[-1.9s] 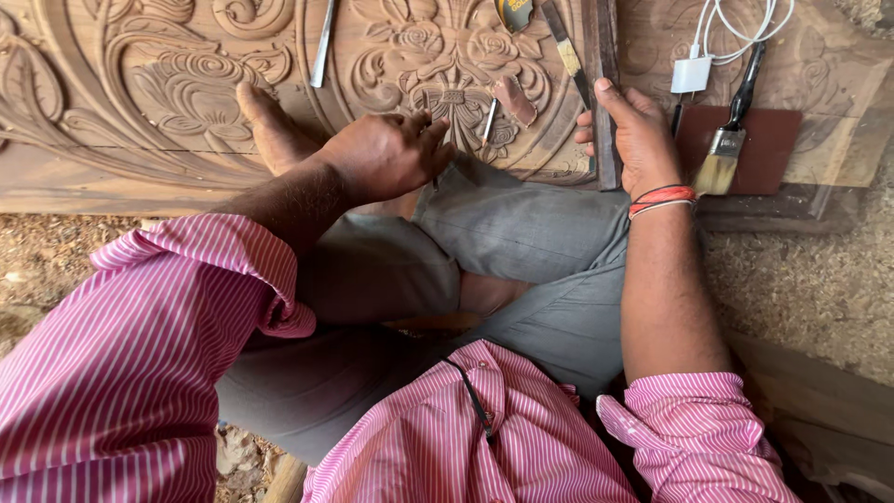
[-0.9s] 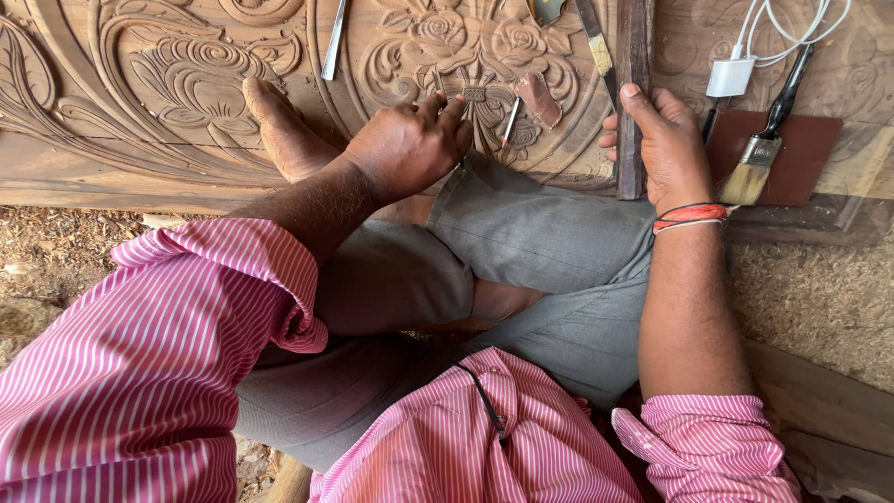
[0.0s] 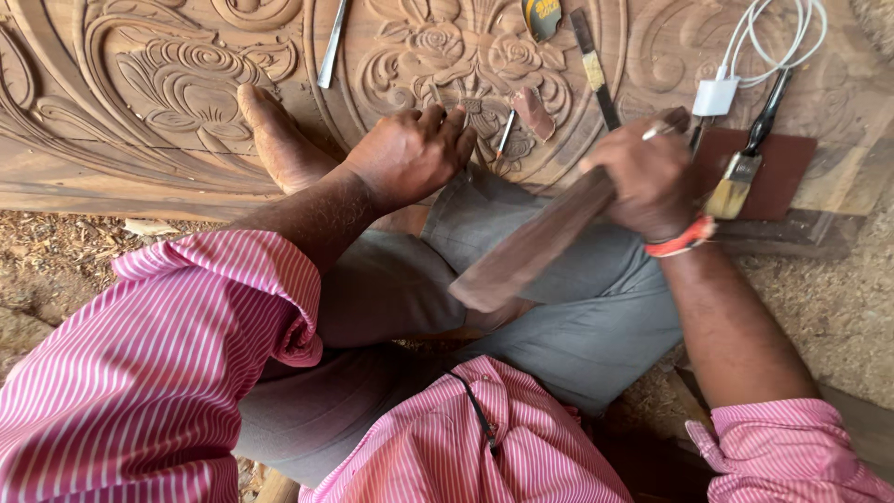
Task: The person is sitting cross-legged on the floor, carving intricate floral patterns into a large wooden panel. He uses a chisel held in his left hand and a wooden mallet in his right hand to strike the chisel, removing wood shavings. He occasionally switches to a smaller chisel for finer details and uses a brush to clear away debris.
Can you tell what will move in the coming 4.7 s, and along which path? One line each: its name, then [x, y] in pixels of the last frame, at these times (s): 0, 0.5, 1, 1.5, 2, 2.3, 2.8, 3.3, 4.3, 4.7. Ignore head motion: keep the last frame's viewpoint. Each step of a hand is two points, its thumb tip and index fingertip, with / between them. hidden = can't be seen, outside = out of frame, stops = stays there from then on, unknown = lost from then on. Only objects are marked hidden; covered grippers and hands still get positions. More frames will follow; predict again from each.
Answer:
dark wooden mallet stick: [570, 210] [550, 185] [561, 182] [562, 179] [561, 177] [556, 168] [557, 175] [562, 185] [561, 172] [558, 179]
left hand: [452, 144]/[461, 124] [450, 145]/[464, 126] [451, 159]/[455, 130] [454, 160]/[460, 126] [456, 158]/[456, 123] [458, 150]/[449, 132] [456, 149]/[452, 133] [455, 151]/[445, 136] [448, 150]/[439, 135] [448, 148]/[437, 137]
right hand: [589, 162]/[600, 153] [570, 169]/[591, 158] [584, 152]/[588, 151] [580, 152]/[584, 146] [575, 154]/[584, 145] [576, 152]/[586, 147] [583, 153]/[587, 147] [582, 141]/[587, 147] stops

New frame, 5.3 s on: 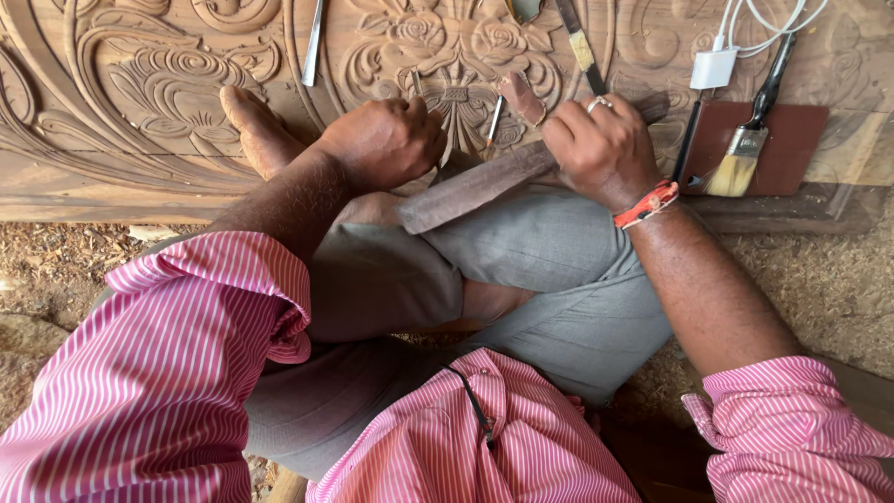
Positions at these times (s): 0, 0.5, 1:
left hand: [423, 141]/[412, 132] [414, 143]/[417, 128] [396, 138]/[416, 127]

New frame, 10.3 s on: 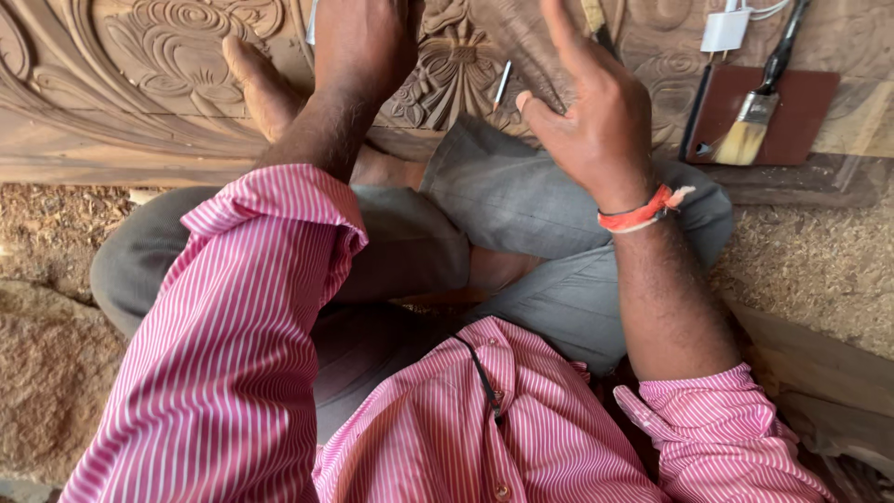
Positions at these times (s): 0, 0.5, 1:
dark wooden mallet stick: [528, 35] [684, 26] [709, 18]
right hand: [530, 95]/outside [645, 43]/outside [654, 69]/[714, 54]

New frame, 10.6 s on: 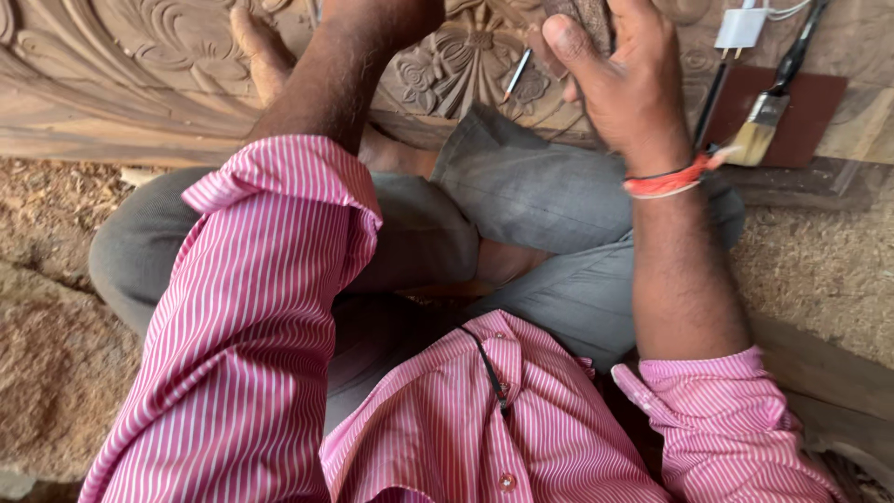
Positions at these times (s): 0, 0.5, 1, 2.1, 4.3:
dark wooden mallet stick: [580, 17] [635, 28] [730, 6] [721, 71] [721, 71]
right hand: [546, 27]/outside [614, 21]/outside [681, 25]/outside [565, 185]/[577, 179] [453, 26]/[474, 5]

